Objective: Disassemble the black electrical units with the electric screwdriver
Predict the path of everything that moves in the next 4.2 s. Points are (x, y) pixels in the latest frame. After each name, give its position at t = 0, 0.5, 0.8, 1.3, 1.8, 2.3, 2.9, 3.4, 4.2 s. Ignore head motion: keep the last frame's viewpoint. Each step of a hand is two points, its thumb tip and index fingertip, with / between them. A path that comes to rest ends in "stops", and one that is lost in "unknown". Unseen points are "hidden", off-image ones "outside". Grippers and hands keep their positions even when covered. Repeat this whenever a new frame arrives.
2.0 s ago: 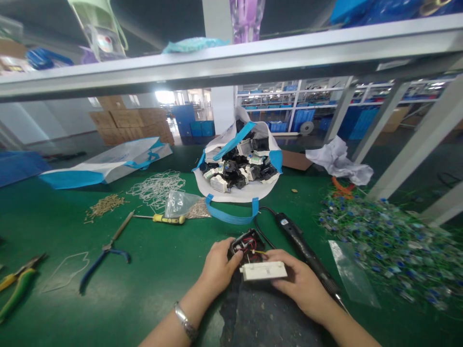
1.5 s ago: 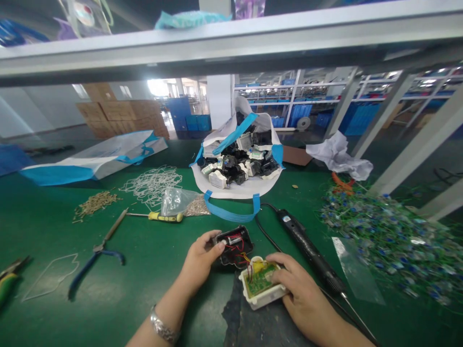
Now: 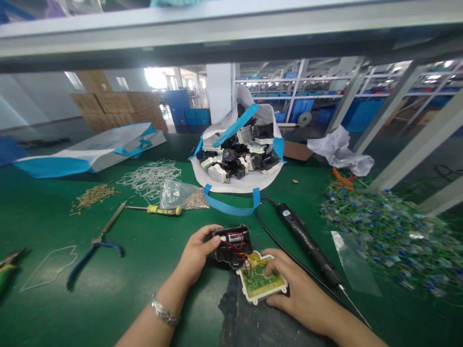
white cover with green circuit board: (262, 278) (263, 282) (262, 275) (264, 280) (268, 286) (272, 286) (270, 278) stops
open black housing with battery and wires: (233, 245) (231, 248) (224, 240) (207, 224) (206, 227) (208, 229) (216, 236) (217, 241) (214, 248)
left hand: (220, 237)/(221, 229) (226, 243)/(225, 237) (217, 235)/(217, 226) (201, 224)/(197, 216) (198, 221)/(197, 213) (200, 224)/(199, 215) (211, 229)/(207, 220) (210, 231)/(208, 225) (208, 235)/(208, 233)
right hand: (275, 299)/(271, 282) (276, 304)/(262, 276) (268, 295)/(266, 281) (271, 298)/(271, 288) (277, 306)/(277, 293) (289, 308)/(284, 292) (282, 294)/(276, 277) (280, 289)/(276, 274) (280, 289)/(275, 275)

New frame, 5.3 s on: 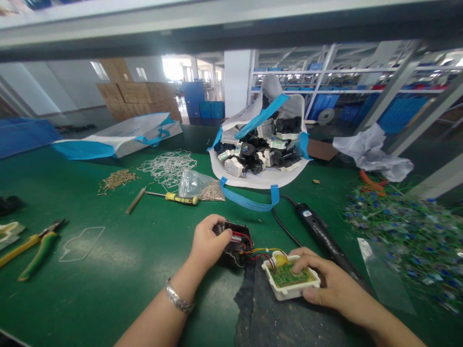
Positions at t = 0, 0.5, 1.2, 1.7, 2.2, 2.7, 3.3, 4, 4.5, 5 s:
white cover with green circuit board: (291, 276) (291, 276) (292, 282) (291, 281) (292, 276) (282, 280) (280, 268) (279, 254) stops
left hand: (227, 231)/(229, 229) (229, 230)/(229, 228) (230, 226)/(228, 220) (228, 234)/(231, 225) (264, 258)/(264, 238) (265, 257)/(260, 272) (257, 249)/(258, 265) (264, 261)/(266, 280) (264, 260)/(267, 275) (260, 256)/(262, 264)
right hand: (304, 290)/(296, 276) (305, 290)/(296, 276) (303, 300)/(296, 277) (317, 309)/(294, 260) (315, 290)/(297, 251) (307, 275)/(294, 248) (304, 316)/(277, 254) (307, 262)/(286, 247) (308, 267)/(287, 248) (309, 268)/(286, 247)

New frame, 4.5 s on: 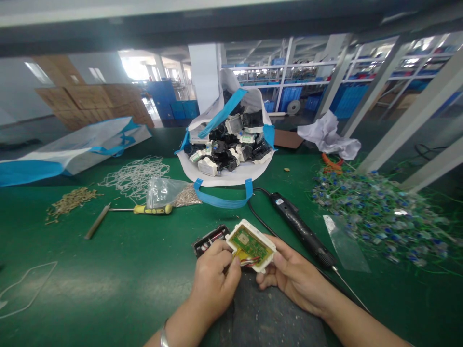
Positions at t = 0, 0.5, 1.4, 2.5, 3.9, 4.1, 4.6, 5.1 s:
left hand: (236, 257)/(242, 270) (233, 253)/(237, 260) (235, 257)/(237, 267) (239, 259)/(246, 251) (248, 266)/(252, 273) (248, 268)/(252, 275) (247, 268)/(251, 276) (242, 262)/(242, 253)

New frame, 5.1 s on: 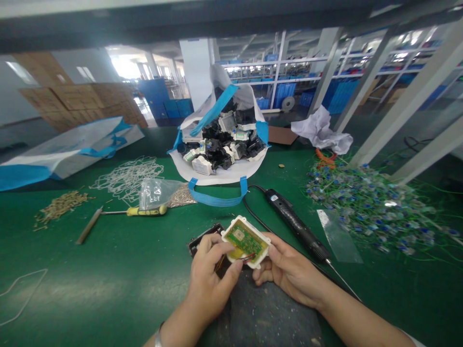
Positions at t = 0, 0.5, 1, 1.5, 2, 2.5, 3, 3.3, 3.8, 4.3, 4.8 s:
white cover with green circuit board: (246, 242) (244, 250) (243, 258) stops
left hand: (236, 259)/(236, 251) (223, 246)/(219, 228) (225, 249)/(228, 237) (227, 251)/(229, 236) (222, 254)/(229, 235) (223, 255)/(229, 237) (221, 258)/(228, 236) (221, 256)/(229, 236) (221, 254)/(229, 236) stops
right hand: (269, 247)/(255, 239) (267, 250)/(251, 241) (265, 255)/(250, 251) (264, 253)/(252, 254) (264, 253)/(254, 255) (264, 253)/(250, 252) (264, 253)/(251, 253) (264, 255)/(250, 253) stops

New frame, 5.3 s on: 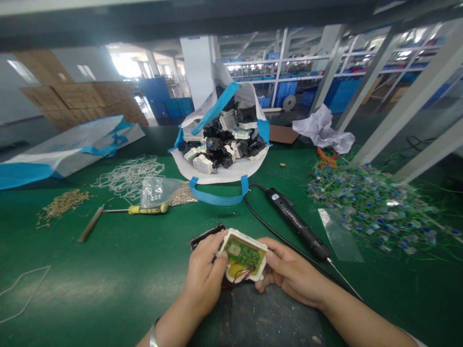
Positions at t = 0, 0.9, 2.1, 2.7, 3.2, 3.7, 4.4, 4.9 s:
white cover with green circuit board: (243, 255) (244, 255) (242, 255) (242, 255) (210, 244) (183, 242) (142, 239) (142, 239)
open black housing with battery and wires: (205, 237) (205, 237) (205, 237) (205, 237) (182, 237) (156, 242) (110, 250) (110, 250)
left hand: (225, 249)/(233, 234) (226, 248)/(233, 233) (225, 248)/(232, 232) (225, 246)/(232, 233) (196, 235)/(203, 224) unknown
right hand: (266, 254)/(252, 249) (267, 254)/(252, 248) (266, 260)/(249, 250) (265, 258)/(250, 250) (265, 255)/(255, 247) (266, 256)/(259, 243) (269, 252)/(271, 225) (264, 253)/(268, 229)

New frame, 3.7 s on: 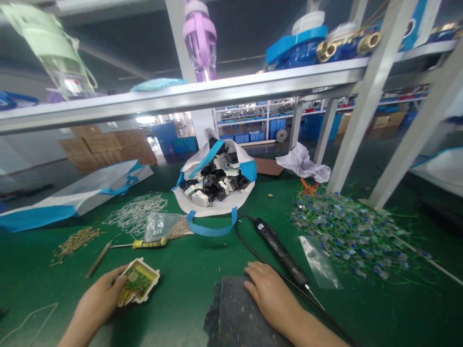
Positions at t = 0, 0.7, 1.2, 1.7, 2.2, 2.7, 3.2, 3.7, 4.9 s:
white cover with green circuit board: (175, 273) (140, 272) stops
open black housing with battery and wires: (152, 269) (117, 277) stops
closed black electrical unit: hidden hidden hidden hidden hidden (204, 196) (199, 210) (239, 264) (218, 276)
right hand: (249, 284)/(243, 271) (253, 281)/(255, 254) (249, 282)/(253, 258) (251, 282)/(252, 258) (247, 282)/(251, 259) (247, 282)/(252, 260) (256, 273)/(249, 253) (243, 291)/(240, 259) (241, 284)/(239, 279)

